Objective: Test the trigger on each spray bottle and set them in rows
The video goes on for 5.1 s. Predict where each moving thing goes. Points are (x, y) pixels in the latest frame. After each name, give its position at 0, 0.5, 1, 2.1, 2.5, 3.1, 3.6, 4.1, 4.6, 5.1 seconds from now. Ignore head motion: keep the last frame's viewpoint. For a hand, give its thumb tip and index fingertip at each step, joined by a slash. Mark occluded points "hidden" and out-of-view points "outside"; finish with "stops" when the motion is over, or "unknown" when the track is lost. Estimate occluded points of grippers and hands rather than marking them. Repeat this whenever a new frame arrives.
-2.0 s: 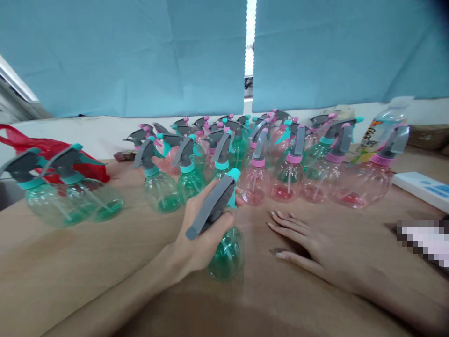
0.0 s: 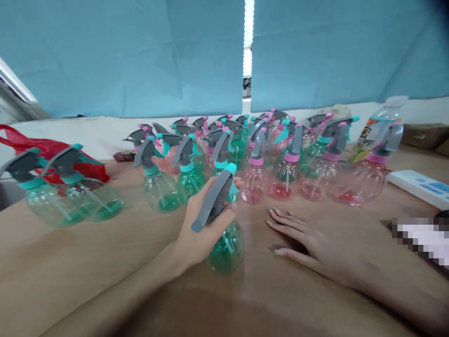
green spray bottle with grey head: (224, 228) (224, 228) hidden (122, 233) (130, 203) (138, 193) (129, 192) (126, 186) stops
green spray bottle with grey head: (159, 182) (159, 182) (159, 182) (159, 182) (159, 182) (160, 189) (158, 193) (159, 239) (204, 244) (217, 237)
right hand: (279, 253)/(268, 223) (277, 253)/(267, 224) (250, 285)/(243, 228) (128, 244)/(156, 210) (145, 200)/(168, 173) (147, 194)/(163, 177) (141, 201)/(159, 186) (142, 253)/(170, 228) (188, 271)/(202, 226) (262, 255)/(255, 217)

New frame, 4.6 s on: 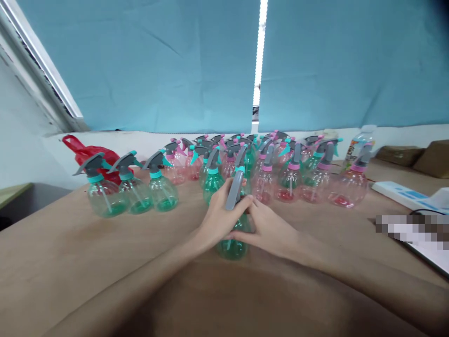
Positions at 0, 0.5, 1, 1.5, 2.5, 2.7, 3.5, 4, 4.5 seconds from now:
green spray bottle with grey head: (234, 220) (245, 213) (247, 207) (248, 209) (249, 205) stops
left hand: (250, 196)/(248, 182) (251, 196)/(258, 177) (252, 196)/(260, 181) (251, 196)/(255, 194) (255, 192)/(260, 181) (255, 192)/(255, 179) (254, 194)/(259, 190) (254, 192)/(259, 184) (257, 188)/(257, 174)
right hand: (225, 236)/(231, 209) (275, 238)/(267, 212) (277, 241)/(269, 214) (278, 239)/(269, 214) stops

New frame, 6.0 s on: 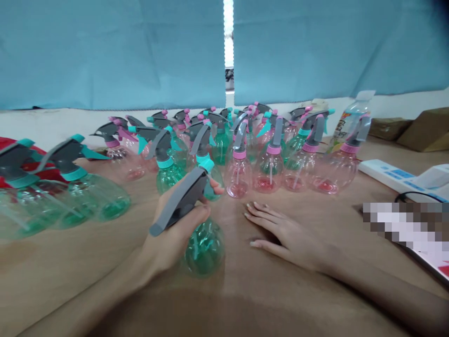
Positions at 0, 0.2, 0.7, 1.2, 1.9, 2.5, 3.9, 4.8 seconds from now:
left hand: (210, 206)/(219, 192) (214, 199)/(220, 196) (213, 202)/(218, 183) (212, 203)/(219, 182) (209, 206)/(216, 195) (213, 201)/(218, 178) (214, 205)/(221, 180) (217, 210)/(209, 182)

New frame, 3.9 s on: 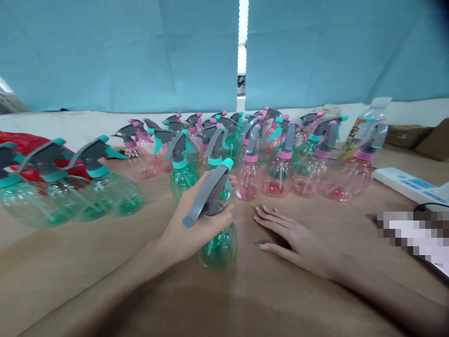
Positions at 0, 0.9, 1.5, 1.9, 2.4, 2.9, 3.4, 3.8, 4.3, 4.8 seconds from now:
green spray bottle with grey head: (217, 224) (210, 228) (141, 232) (138, 210) (153, 188) (154, 186) (151, 181) stops
green spray bottle with grey head: (183, 175) (183, 175) (183, 175) (183, 175) (183, 175) (185, 183) (184, 185) (186, 234) (214, 268) (223, 235)
left hand: (227, 204)/(235, 181) (232, 209)/(224, 182) (142, 221)/(133, 196) (127, 207)/(122, 201) (150, 182)/(143, 177) (148, 182)/(139, 171) (136, 208)/(134, 193) (191, 224)/(179, 187) (229, 230)/(230, 199) (232, 212)/(237, 200)
right hand: (264, 249)/(254, 217) (243, 262)/(240, 220) (111, 277)/(134, 221) (122, 233)/(145, 201) (174, 189)/(194, 177) (172, 192)/(193, 179) (172, 195)/(194, 179) (180, 254)/(203, 221) (220, 325)/(226, 245) (264, 258)/(253, 218)

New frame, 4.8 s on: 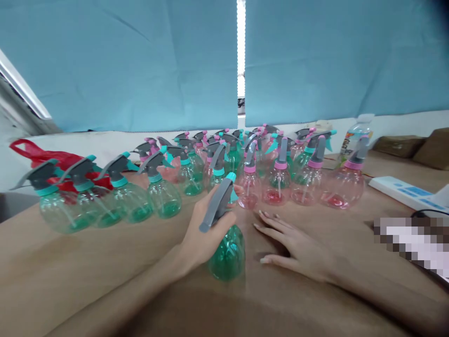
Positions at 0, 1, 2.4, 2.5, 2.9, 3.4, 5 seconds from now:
left hand: (233, 214)/(238, 204) (236, 214)/(243, 196) (235, 208)/(240, 184) stops

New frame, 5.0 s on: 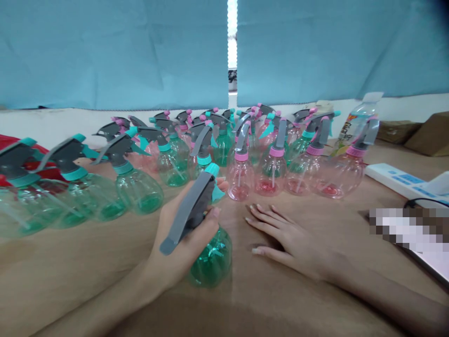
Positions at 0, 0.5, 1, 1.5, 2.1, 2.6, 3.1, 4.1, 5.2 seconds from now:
left hand: (218, 207)/(227, 182) (218, 212)/(222, 183) (218, 211)/(225, 182) (213, 213)/(222, 208) (217, 211)/(219, 178) (215, 208)/(223, 188) (216, 208)/(224, 185) (216, 212)/(216, 199) (217, 211)/(221, 184)

